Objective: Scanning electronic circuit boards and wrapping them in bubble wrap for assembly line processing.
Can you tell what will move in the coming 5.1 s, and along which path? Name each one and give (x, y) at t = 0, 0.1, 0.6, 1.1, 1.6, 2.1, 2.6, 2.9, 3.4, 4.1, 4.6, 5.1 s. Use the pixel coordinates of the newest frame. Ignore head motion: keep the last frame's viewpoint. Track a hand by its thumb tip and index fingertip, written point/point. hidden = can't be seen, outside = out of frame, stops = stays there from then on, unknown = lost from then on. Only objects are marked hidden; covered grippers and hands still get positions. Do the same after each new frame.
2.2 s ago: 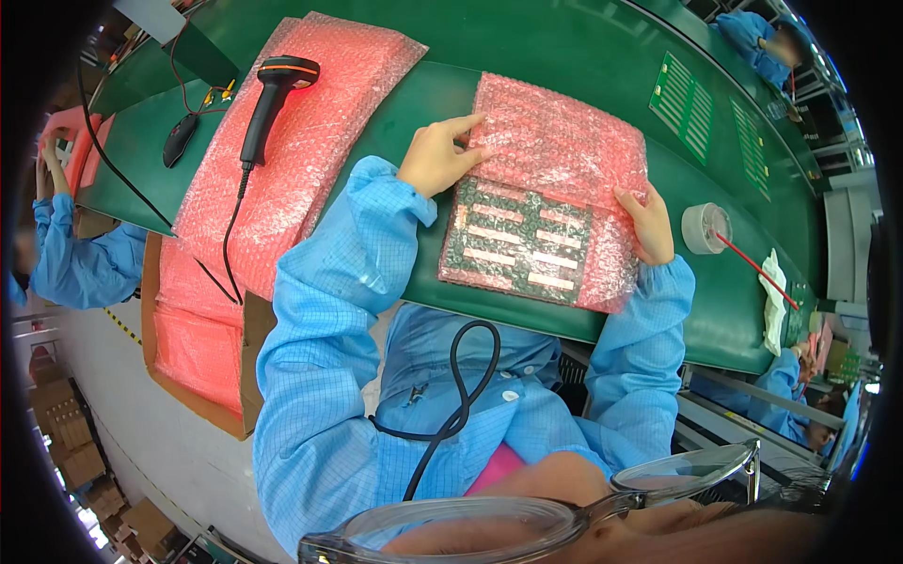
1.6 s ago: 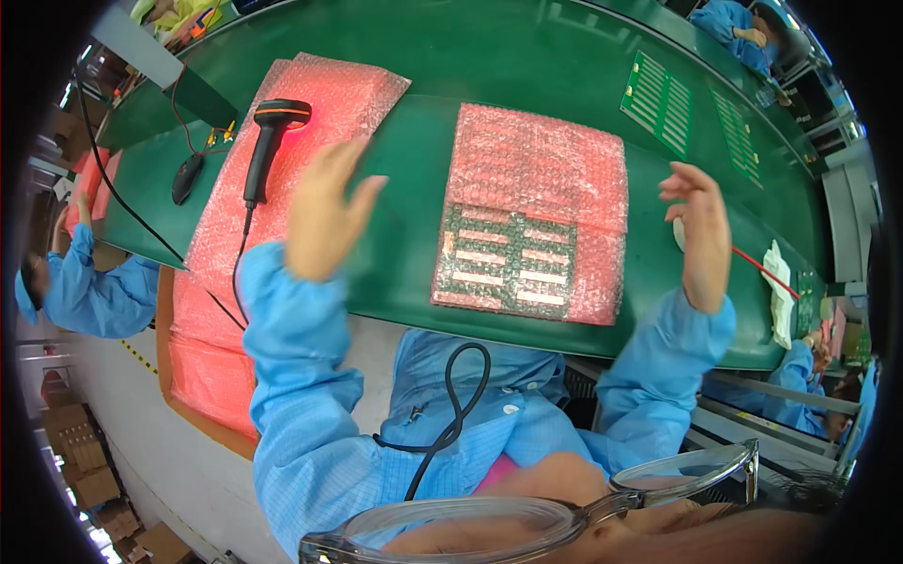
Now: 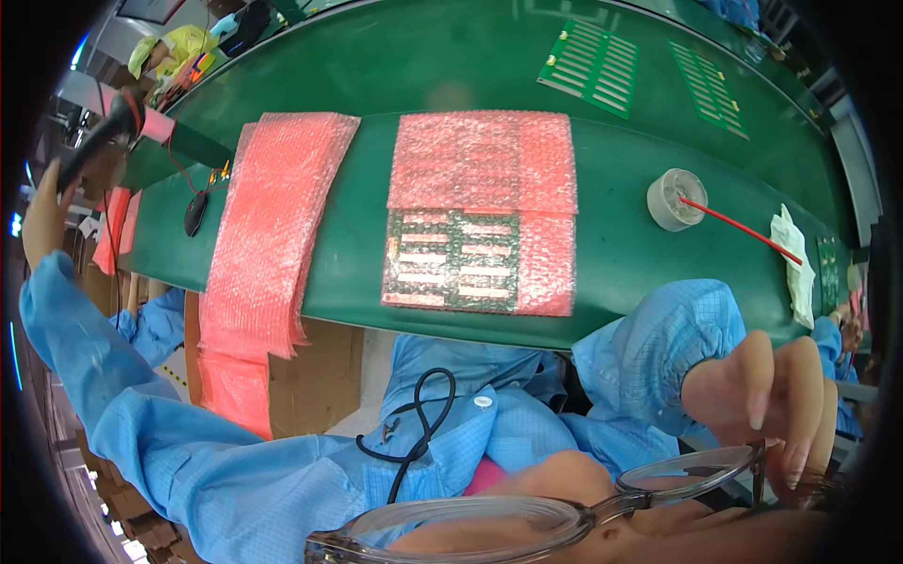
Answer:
black and orange barcode scanner: (99, 141) (120, 76) (540, 8) (537, 8) (531, 6) (611, 35) (660, 70) (601, 20) (176, 166) (174, 205) (174, 199) (244, 193)
pink bubble wrap bag: (274, 226) (274, 226) (274, 226) (274, 226) (274, 226) (274, 226) (274, 226) (274, 226) (274, 226) (287, 238) (248, 226) (360, 246)
left hand: (67, 188)/(55, 168) (80, 138)/(78, 108) (522, 19)/(495, 4) (519, 20)/(496, 9) (515, 20)/(492, 10) (592, 47)/(569, 27) (643, 79)/(625, 55) outside (159, 208)/(141, 199) (166, 245)/(150, 244) (166, 236)/(153, 238) (244, 242)/(229, 238)
right hand: (753, 530)/(768, 517) (761, 532)/(783, 516) (841, 391)/(845, 397) (837, 388)/(841, 397) (819, 457)/(820, 466) unknown

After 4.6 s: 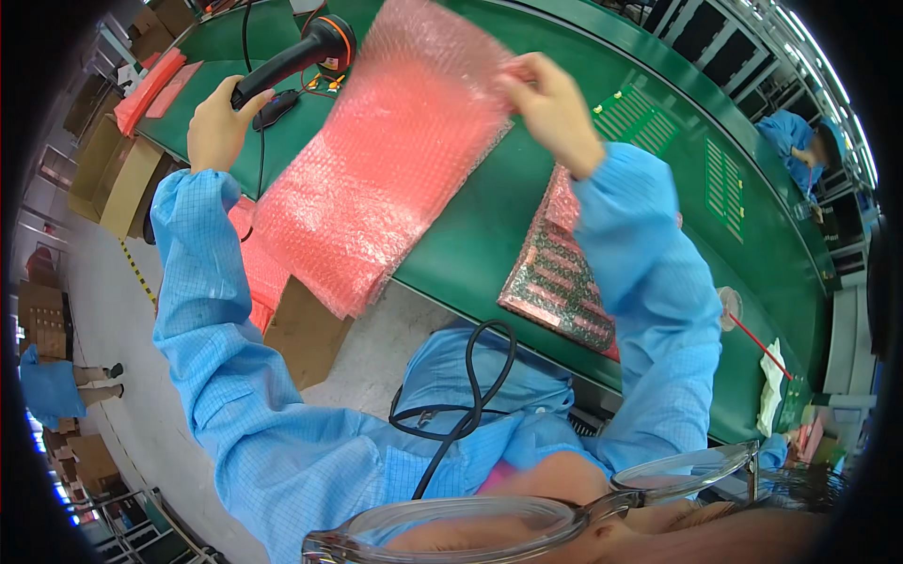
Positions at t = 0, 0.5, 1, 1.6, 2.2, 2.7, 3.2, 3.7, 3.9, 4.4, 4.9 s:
black and orange barcode scanner: (296, 59) (362, 104) stops
pink bubble wrap bag: (402, 141) (517, 229) (552, 198) (547, 206) (591, 237) (650, 304) (692, 295) (631, 252) (631, 256) (638, 287) (639, 228)
green slotted circuit board: (724, 189) (724, 189) (715, 175) (702, 169) (683, 79) (695, 168) (710, 205) (684, 202) (690, 203) (692, 204) (698, 224)
left hand: (269, 91)/(245, 84) (338, 153)/(320, 140) (547, 313)/(561, 257) (540, 306)/(555, 255) (565, 296)/(565, 276) (551, 213)/(550, 200) (625, 224)/(639, 217) (581, 283)/(606, 252) (583, 265)/(598, 239) (586, 242)/(605, 213) (608, 209)/(613, 202)
right hand: (501, 77)/(501, 72) (648, 147)/(645, 151) (719, 198)/(733, 215) (710, 182)/(715, 194) (735, 105)/(735, 108) (755, 214)/(744, 201) (732, 251)/(723, 227) (714, 246)/(705, 227) (715, 248)/(706, 229) (715, 248)/(705, 229) (729, 268)/(723, 241)

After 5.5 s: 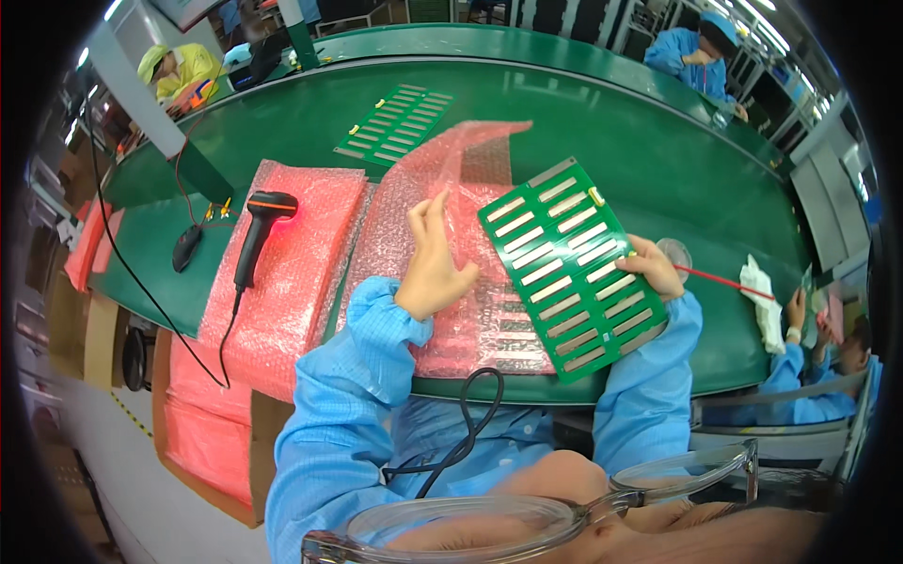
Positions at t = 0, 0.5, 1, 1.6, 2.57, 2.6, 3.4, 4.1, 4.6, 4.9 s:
black and orange barcode scanner: (258, 233) (258, 233) (258, 233) (258, 233) (258, 233) (258, 233) (245, 65) (259, 227) stops
pink bubble wrap bag: (430, 247) (464, 245) (514, 259) (494, 300) (490, 290) (492, 288) (482, 297) (488, 301) (491, 305) (493, 330)
green slotted circuit board: (573, 268) (557, 282) (540, 248) (463, 297) (456, 305) (458, 304) (464, 309) (468, 314) (471, 342) (469, 352)
left hand: (468, 261)/(442, 190) (465, 269)/(472, 197) (536, 325)/(553, 238) (458, 199)/(455, 163) (408, 201)/(411, 191) (411, 201)/(414, 190) (271, 77)/(249, 69) (421, 219)/(432, 208) (409, 245)/(426, 234) (422, 241)/(418, 256)
right hand: (620, 262)/(601, 239) (599, 274)/(574, 249) (570, 235)/(554, 216) (507, 304)/(484, 276) (534, 292)/(525, 256) (549, 272)/(542, 240) (547, 215)/(536, 198) (561, 219)/(551, 204) (565, 233)/(557, 230) (566, 250)/(563, 252)

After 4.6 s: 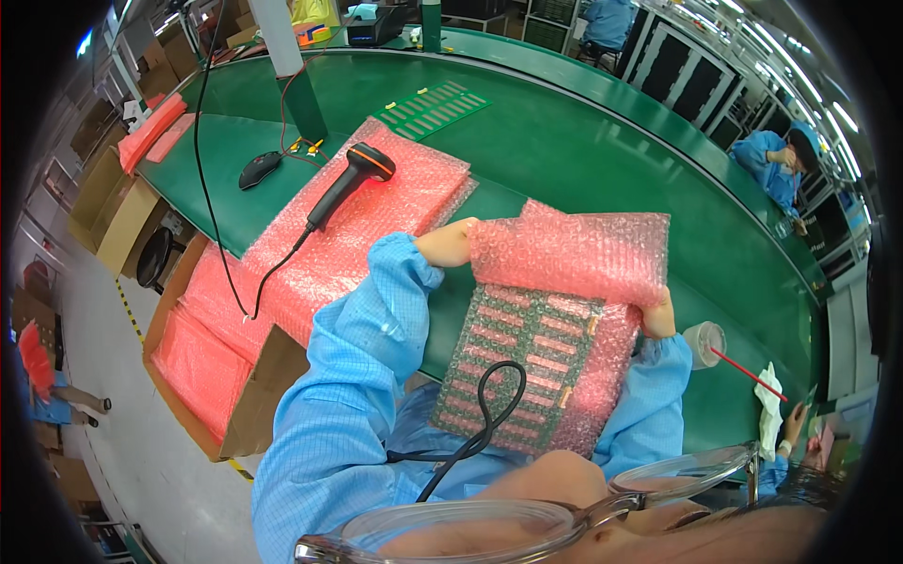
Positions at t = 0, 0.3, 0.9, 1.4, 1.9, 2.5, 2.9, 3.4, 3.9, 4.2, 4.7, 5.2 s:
pink bubble wrap bag: (550, 331) (542, 354) (546, 340) (532, 357) (567, 318) (567, 302) (561, 312) (553, 309) (551, 305) (540, 307) (439, 332) (221, 310)
green slotted circuit board: (519, 360) (513, 368) (513, 367) (511, 378) (561, 323) (563, 299) (556, 307) (544, 302) (543, 308) (529, 307) (397, 339) hidden
left hand: (499, 249)/(517, 245) (513, 250)/(503, 263) (500, 329)/(506, 260) (488, 342)/(480, 286) (472, 351)/(463, 255) (514, 292)/(546, 287) (504, 305)/(538, 301) (500, 251)/(490, 235) (515, 261)/(523, 248) (497, 285)/(503, 253) (339, 358)/(355, 326) (198, 372)/(204, 333)
right hand: (632, 289)/(626, 284) (627, 304)/(624, 305) (645, 300)/(638, 272) (585, 388)/(597, 355) (637, 409)/(648, 380) (638, 314)/(628, 297) (627, 325)/(616, 311) (645, 304)/(622, 293) (615, 313)/(621, 283) (609, 316)/(613, 282) (626, 318)/(619, 300) (615, 317)/(605, 312)

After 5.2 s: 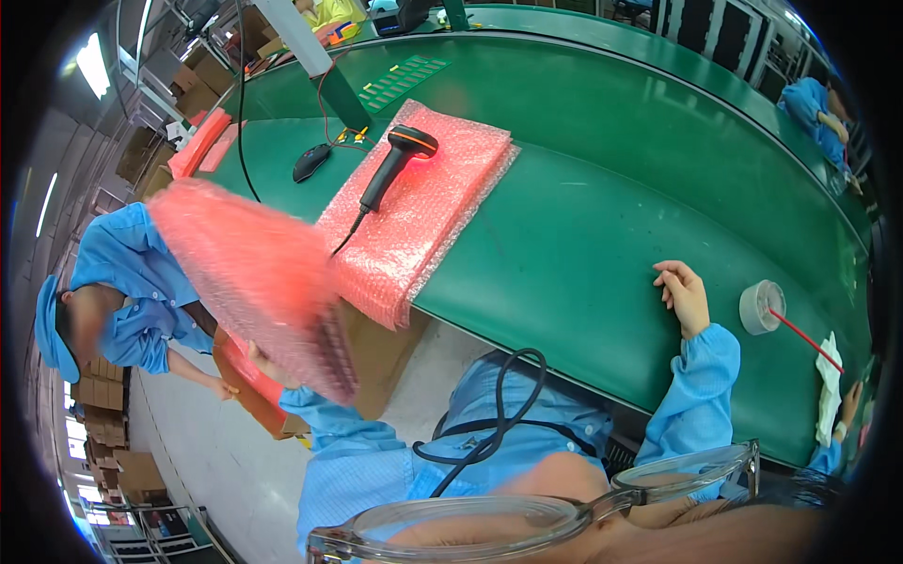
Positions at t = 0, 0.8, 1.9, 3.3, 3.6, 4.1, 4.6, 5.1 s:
black and orange barcode scanner: (394, 162) (394, 162) (394, 162) (388, 148) (360, 135) (392, 163) stops
pink bubble wrap bag: (261, 282) (217, 152) (269, 159) stops
pink bubble wrap bag: (409, 204) (409, 204) (409, 204) (414, 198) (453, 163) (570, 240) (603, 196) (588, 252)
left hand: (249, 341)/(255, 307) (211, 172)/(224, 171) (296, 144)/(294, 134) (386, 174)/(366, 166) (360, 166)/(340, 160) (482, 170)/(480, 137) (874, 245)/(806, 466) (790, 186)/(794, 339)
right hand: (666, 274)/(656, 269) (506, 357)/(483, 304) (502, 347)/(474, 298) (434, 170)/(447, 170) (503, 120)/(506, 123) (650, 212)/(667, 206) (646, 215)/(663, 203) (641, 212)/(659, 199)

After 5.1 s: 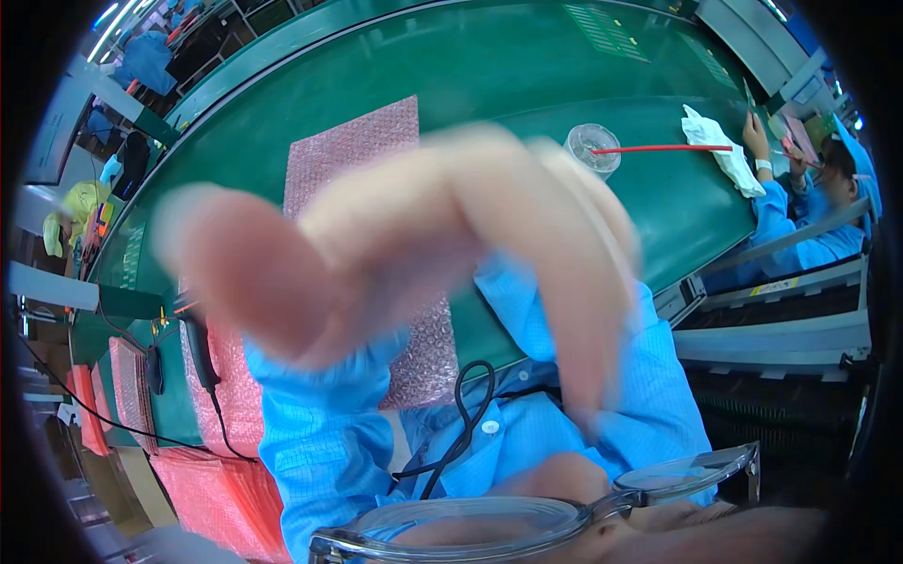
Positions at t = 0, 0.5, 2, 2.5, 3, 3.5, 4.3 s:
black and orange barcode scanner: (198, 348) (198, 348) (198, 348) (198, 348) (198, 348) (198, 348) (150, 350)
clear plastic cup with red brush: (593, 151) (593, 151) (624, 165) (642, 166) (647, 173) stops
left hand: (319, 172)/(593, 301) (428, 189)/(427, 159) (424, 192)/(421, 168) unknown
right hand: (415, 180)/(423, 154) (438, 178)/(436, 159) (567, 126)/(561, 122) (583, 128)/(573, 124) (558, 135)/(553, 133) (424, 166)/(427, 150) (422, 179)/(419, 159)

